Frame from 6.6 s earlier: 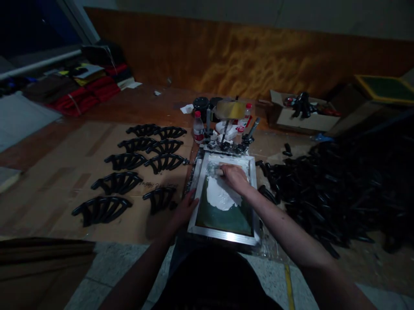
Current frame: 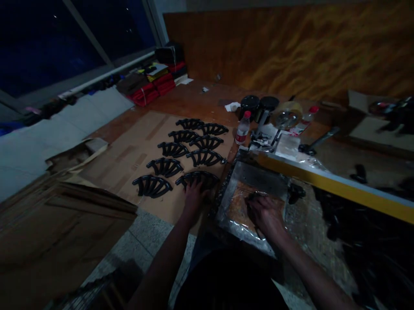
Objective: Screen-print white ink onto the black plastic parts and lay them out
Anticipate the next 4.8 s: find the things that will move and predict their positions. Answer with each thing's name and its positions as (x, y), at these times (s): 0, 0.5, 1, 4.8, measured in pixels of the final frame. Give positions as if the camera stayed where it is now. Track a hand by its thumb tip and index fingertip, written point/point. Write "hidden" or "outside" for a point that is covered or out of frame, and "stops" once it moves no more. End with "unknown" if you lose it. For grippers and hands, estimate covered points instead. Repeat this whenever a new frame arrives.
aluminium screen-printing frame: (304, 174) (304, 174) (292, 210) (333, 186)
left hand: (206, 190)/(202, 182) (208, 177)/(204, 170) (239, 175)/(246, 179) unknown

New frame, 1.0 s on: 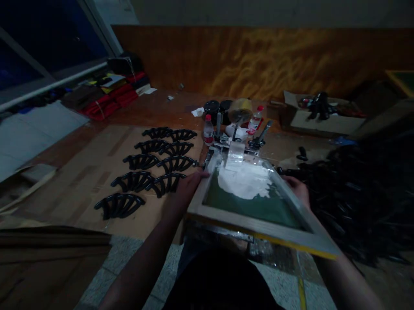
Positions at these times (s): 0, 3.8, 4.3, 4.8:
aluminium screen-printing frame: (249, 193) (259, 164) (259, 164) (249, 192)
black plastic handle part: hidden (334, 209) (228, 198) hidden

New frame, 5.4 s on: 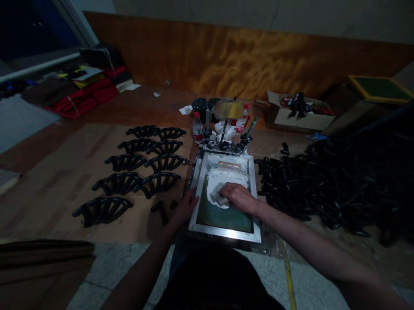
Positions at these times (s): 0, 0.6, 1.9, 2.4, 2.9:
aluminium screen-printing frame: (225, 195) (226, 196) (247, 152) (247, 152) (232, 191)
small ink-covered squeegee: (222, 196) (219, 175) (227, 134) stops
black plastic handle part: hidden hidden (275, 192) (232, 191) hidden
left hand: (197, 197)/(196, 189) (198, 196)/(196, 187) (159, 217)/(157, 218) (184, 165)/(188, 170) (194, 178)/(199, 178)
right hand: (227, 196)/(223, 196) (221, 182)/(214, 173) (277, 195)/(272, 191) (237, 192)/(235, 185) (250, 185)/(247, 184)

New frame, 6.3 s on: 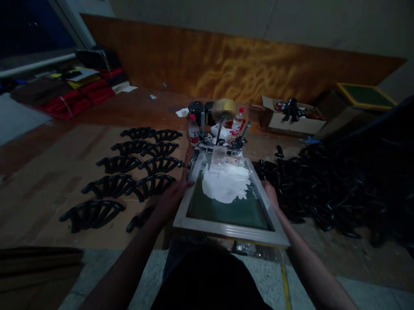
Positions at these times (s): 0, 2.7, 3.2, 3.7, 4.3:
aluminium screen-printing frame: (228, 193) (248, 152) (248, 152) (228, 193) (221, 196)
small ink-covered squeegee: (219, 158) (219, 158) (219, 158) (219, 158) (218, 200)
black plastic handle part: hidden (247, 177) (213, 193) hidden hidden

